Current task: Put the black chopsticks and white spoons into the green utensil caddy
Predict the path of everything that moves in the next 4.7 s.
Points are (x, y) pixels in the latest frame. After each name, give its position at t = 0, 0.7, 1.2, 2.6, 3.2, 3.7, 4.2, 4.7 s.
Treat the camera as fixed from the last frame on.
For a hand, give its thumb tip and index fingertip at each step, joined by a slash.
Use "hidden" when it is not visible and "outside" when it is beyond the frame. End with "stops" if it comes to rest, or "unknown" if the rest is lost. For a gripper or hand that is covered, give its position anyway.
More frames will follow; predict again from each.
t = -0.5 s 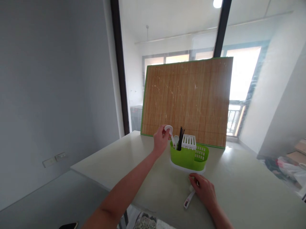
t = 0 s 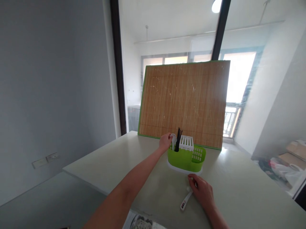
white spoon: (187, 198) (187, 198) (193, 188) (188, 176) (186, 170) (171, 136) (173, 143) hidden
left hand: (172, 136)/(172, 137) (173, 145)/(173, 142) (189, 198)/(189, 195) (184, 180)/(182, 173) (185, 159)/(189, 157) (171, 128)/(172, 127) (174, 137)/(174, 138) (168, 162)/(166, 166)
right hand: (190, 179)/(189, 178) (193, 176)/(191, 176) (199, 173)/(198, 173) (188, 179)/(188, 181) (187, 181)/(186, 178) (188, 180)/(186, 178) (187, 180)/(186, 180) (187, 180)/(186, 182)

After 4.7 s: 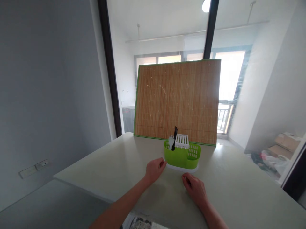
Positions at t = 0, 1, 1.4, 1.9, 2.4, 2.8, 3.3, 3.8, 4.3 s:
green utensil caddy: (182, 156) (181, 155) (202, 155) (229, 155) (233, 155) stops
left hand: (165, 161)/(163, 165) (164, 181)/(162, 186) (165, 181)/(161, 186) (164, 180)/(160, 186) (164, 180)/(161, 186) (165, 181)/(161, 186) (165, 181)/(161, 185) (206, 160)/(206, 155) (218, 153)/(222, 148)
right hand: (184, 178)/(183, 180) (188, 161)/(191, 163) (212, 161)/(213, 161) (240, 161)/(243, 162) (231, 163)/(232, 167) (192, 187)/(196, 194) (193, 186)/(196, 192) (193, 186)/(195, 191) (192, 187)/(193, 190)

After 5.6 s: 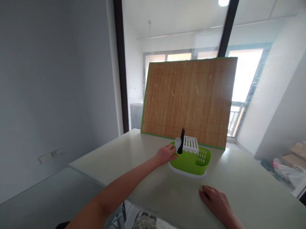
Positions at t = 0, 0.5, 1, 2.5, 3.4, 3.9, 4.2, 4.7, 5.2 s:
bunch of white spoons: (178, 144) (176, 144) (178, 143) (127, 152) (119, 167) (118, 168) (119, 166) (121, 164) (121, 164)
left hand: (178, 157)/(174, 152) (178, 150)/(174, 148) (182, 144)/(180, 139) (135, 155)/(134, 152) (137, 165)/(135, 152) (131, 164)/(130, 153) (131, 167)/(125, 156) (177, 141)/(172, 134) (183, 140)/(183, 138)
right hand: (201, 190)/(204, 197) (187, 184)/(190, 190) (180, 187)/(182, 194) (179, 188)/(183, 195) unknown

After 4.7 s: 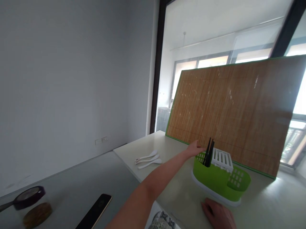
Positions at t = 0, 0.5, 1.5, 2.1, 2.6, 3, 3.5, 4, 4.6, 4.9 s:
green utensil caddy: (219, 177) (219, 177) (219, 177) (219, 177) (219, 177) (219, 177) (219, 177) (217, 174) (195, 151) (173, 140)
bunch of black chopsticks: (209, 153) (207, 152) (203, 142) (154, 141) (146, 148) (140, 153) stops
left hand: (205, 151)/(200, 142) (212, 151)/(212, 149) (204, 136)/(205, 140) (162, 137)/(159, 138) unknown
right hand: (203, 203)/(207, 213) (204, 202)/(206, 210) stops

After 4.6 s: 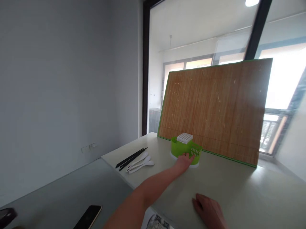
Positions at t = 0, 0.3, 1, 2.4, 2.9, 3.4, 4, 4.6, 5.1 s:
green utensil caddy: (185, 149) (164, 141) (152, 139) stops
bunch of white spoons: (141, 163) (141, 163) (141, 163) (141, 163) (143, 163) (182, 178) (207, 194) (200, 197) (202, 197)
left hand: (190, 160)/(194, 156) (169, 151)/(169, 145) (167, 158)/(167, 150) (148, 168)/(147, 158) (142, 168)/(145, 166) (182, 186)/(183, 183) (216, 216)/(210, 198) (147, 162)/(147, 155) (135, 160)/(132, 158)

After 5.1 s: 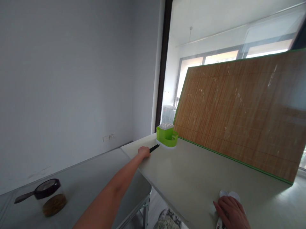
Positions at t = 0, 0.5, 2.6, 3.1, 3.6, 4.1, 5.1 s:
green utensil caddy: (167, 136) (167, 136) hidden (195, 151) (225, 167) (228, 169) (228, 169)
bunch of white spoons: (226, 206) (239, 222) stops
bunch of black chopsticks: (147, 151) (154, 158) (218, 218) stops
black chopstick: hidden hidden (225, 218) (225, 218) (225, 218) (225, 218) (213, 184)
left hand: (149, 154)/(147, 152) (158, 161)/(156, 157) unknown
right hand: (214, 207)/(216, 208) (217, 204)/(220, 211) (214, 205)/(211, 201) (215, 205)/(212, 200) (216, 205)/(212, 200) (215, 203)/(213, 200) (218, 205)/(215, 201)

